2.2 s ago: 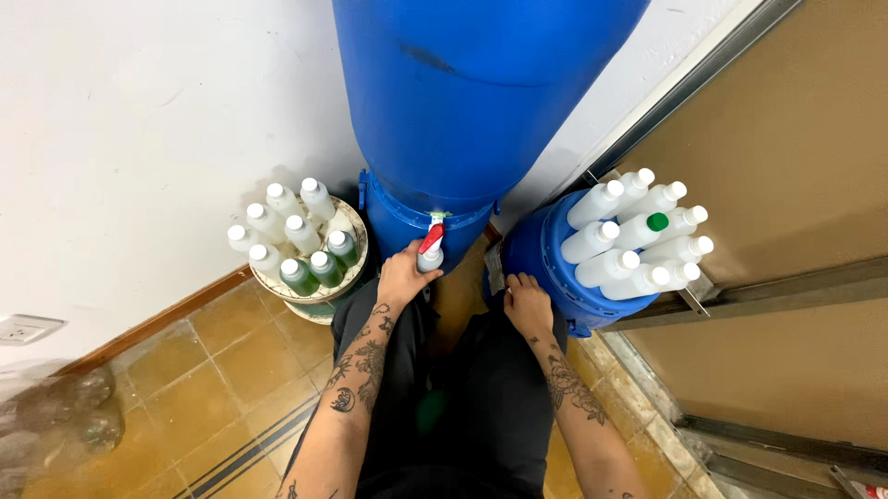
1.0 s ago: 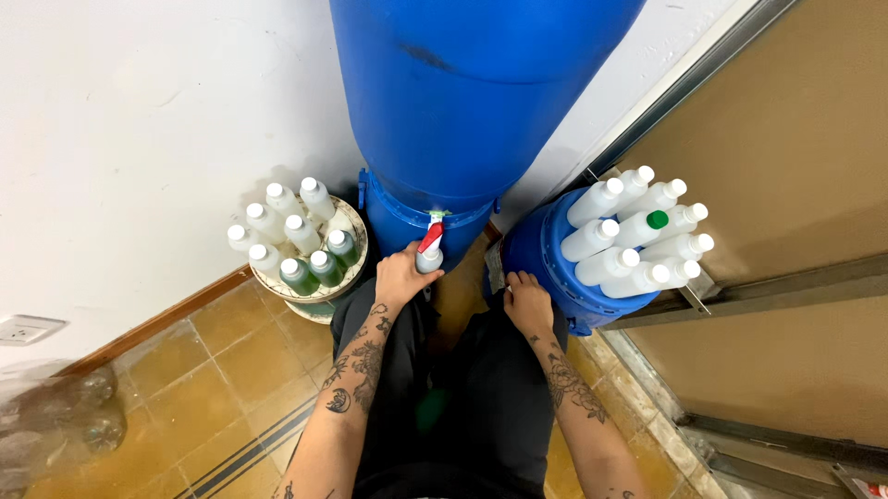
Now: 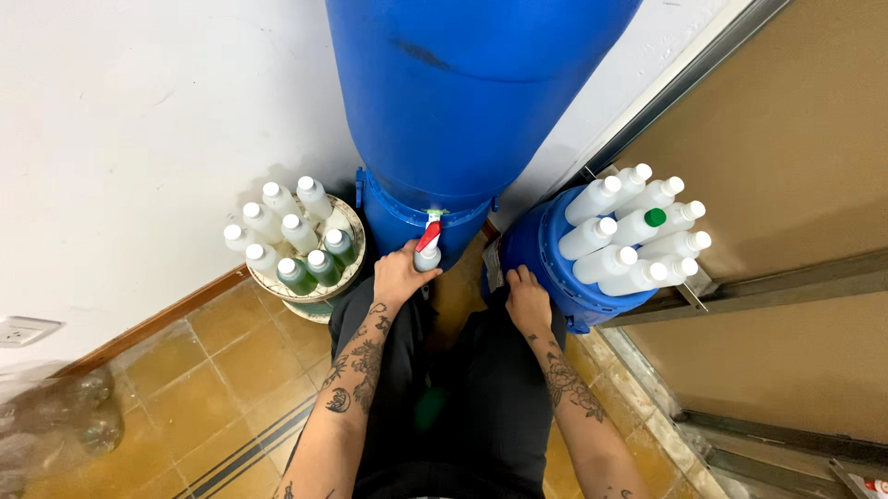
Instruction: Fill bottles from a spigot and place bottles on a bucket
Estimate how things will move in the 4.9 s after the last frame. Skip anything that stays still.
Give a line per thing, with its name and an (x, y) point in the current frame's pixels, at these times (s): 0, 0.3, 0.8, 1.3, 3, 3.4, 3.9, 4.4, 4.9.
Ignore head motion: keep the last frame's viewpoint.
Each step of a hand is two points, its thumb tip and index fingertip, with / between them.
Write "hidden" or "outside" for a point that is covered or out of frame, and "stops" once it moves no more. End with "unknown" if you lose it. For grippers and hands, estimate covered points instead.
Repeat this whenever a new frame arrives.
red spigot handle: (429, 234) (429, 234) (429, 234) (429, 234) (429, 234) (429, 234) (430, 234) (425, 242) (415, 222)
right hand: (515, 287)/(512, 284) (516, 285)/(513, 288) (509, 286)/(512, 288) (507, 280)/(511, 284) (474, 475)/(482, 489) unknown

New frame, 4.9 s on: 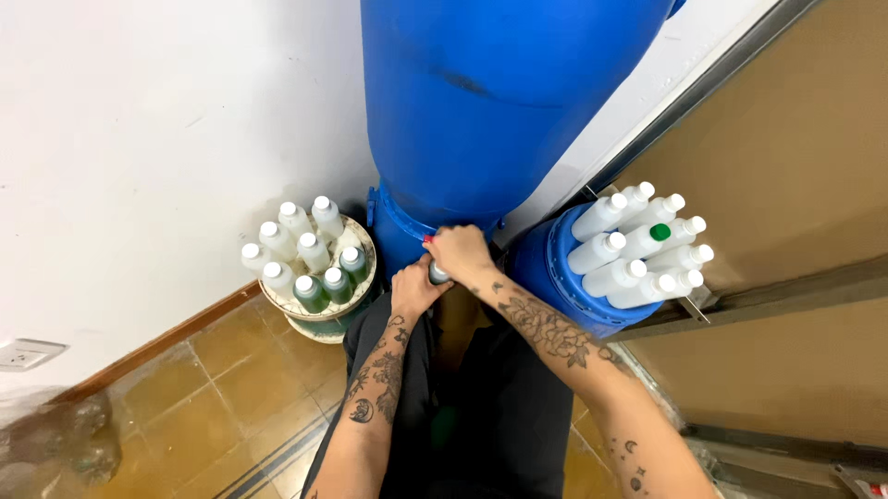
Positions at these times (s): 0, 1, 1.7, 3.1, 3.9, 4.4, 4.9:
translucent plastic bottle: (438, 273) (412, 277) (407, 268) (384, 239) (348, 240) stops
translucent plastic bottle: (327, 218) (327, 218) (327, 218) (327, 218) (327, 218) (326, 200) (425, 289)
white bottle cap: hidden (414, 270) (405, 260) (390, 230) (363, 230) (348, 230) (348, 230)
white bottle cap: (322, 202) (322, 202) (322, 202) (322, 202) (322, 202) (376, 235) (443, 275)
left hand: (450, 286)/(434, 261) (431, 286)/(410, 262) (427, 276)/(401, 253) (406, 302)/(391, 280) (423, 295)/(408, 308) (419, 290)/(405, 301) (442, 304)/(419, 264)
right hand: (429, 248)/(444, 250) (421, 271)/(410, 268) (404, 252)/(402, 251) (391, 241)/(399, 230) (341, 238)/(346, 216) (335, 205)/(335, 192) (437, 281)/(436, 264)

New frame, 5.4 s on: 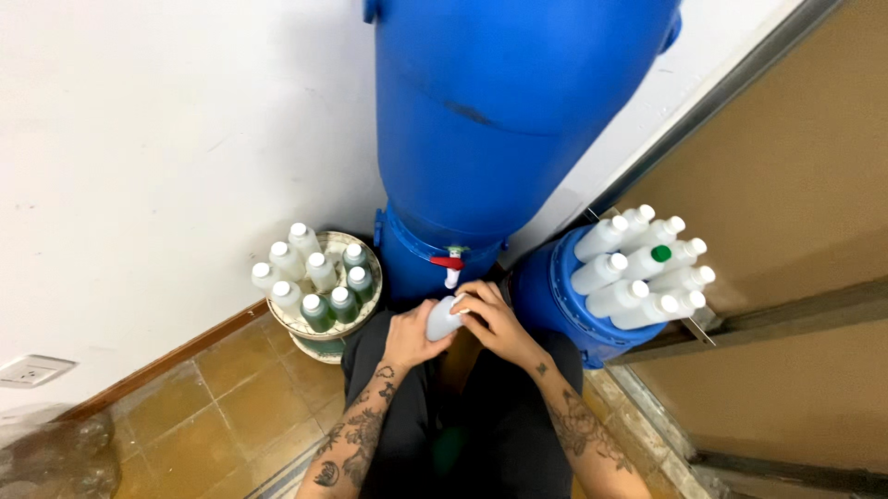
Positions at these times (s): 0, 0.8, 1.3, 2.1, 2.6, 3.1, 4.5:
translucent plastic bottle: (443, 319) (438, 320) (438, 310) (443, 297) stops
white bottle cap: (457, 304) (470, 289) (478, 280) hidden hidden hidden hidden
left hand: (455, 338)/(439, 308) (453, 336)/(433, 307) (445, 332)/(433, 298) (451, 316)/(435, 290) stops
right hand: (458, 314)/(454, 309) (435, 293)/(455, 294) (470, 289)/(466, 281) (457, 269)/(444, 260) (447, 272)/(448, 281) (449, 280)/(446, 282) (504, 317)/(515, 326)

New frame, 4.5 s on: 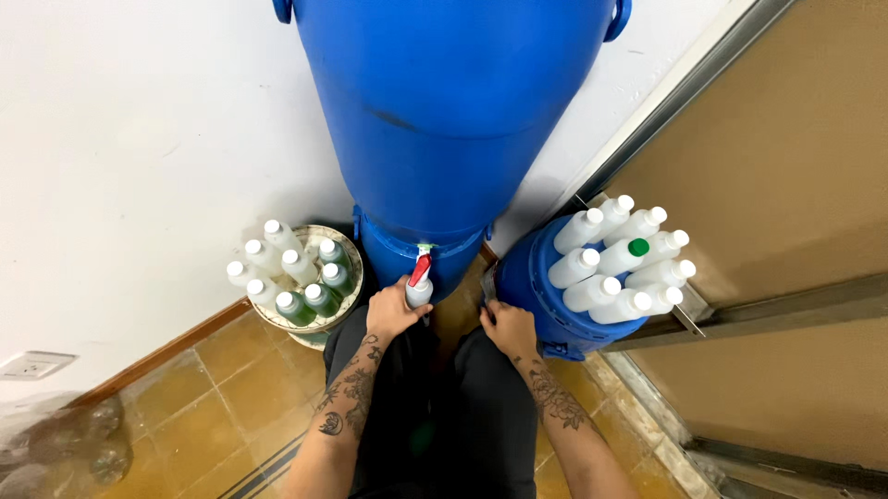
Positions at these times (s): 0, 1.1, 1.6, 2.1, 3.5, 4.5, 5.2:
left hand: (429, 309)/(414, 287) (432, 305)/(415, 284) (432, 305)/(414, 284) (432, 306)/(413, 285) (426, 306)/(414, 283) (432, 300)/(418, 272) (434, 305)/(426, 272)

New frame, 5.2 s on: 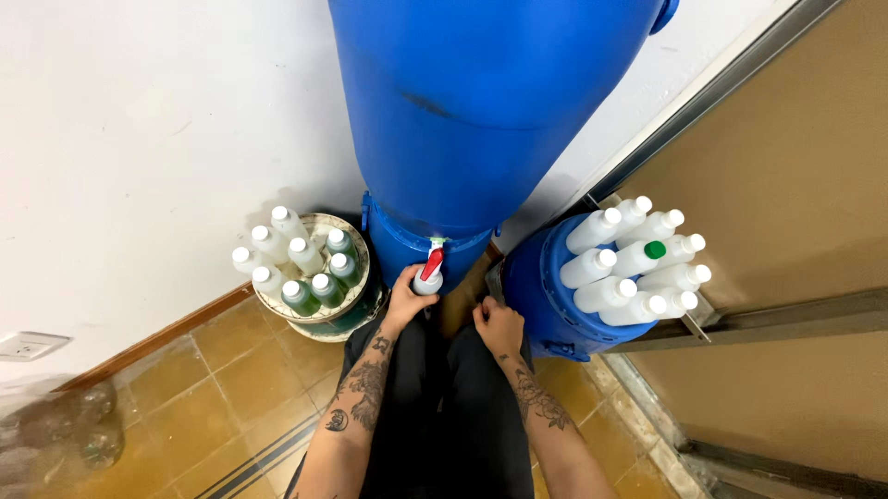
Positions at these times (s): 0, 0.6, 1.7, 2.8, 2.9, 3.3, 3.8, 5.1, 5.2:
translucent plastic bottle: (427, 281) (428, 285) (429, 280) (427, 282) (428, 283) (428, 283) (427, 283) (363, 289) (352, 287)
left hand: (440, 297)/(433, 264) (442, 303)/(432, 276) (440, 296)/(428, 273) (442, 294)/(429, 274) (441, 294)/(428, 274) (441, 295)/(429, 274) (442, 295)/(428, 274) (384, 303)/(364, 272) (373, 307)/(352, 271)
right hand: (479, 304)/(485, 315) (479, 304)/(484, 315) (442, 280)/(447, 255) (431, 280)/(435, 261) (432, 279)/(434, 261) (429, 275)/(436, 264) (428, 268)/(435, 264) (361, 280)/(346, 277) (341, 260)/(329, 265)

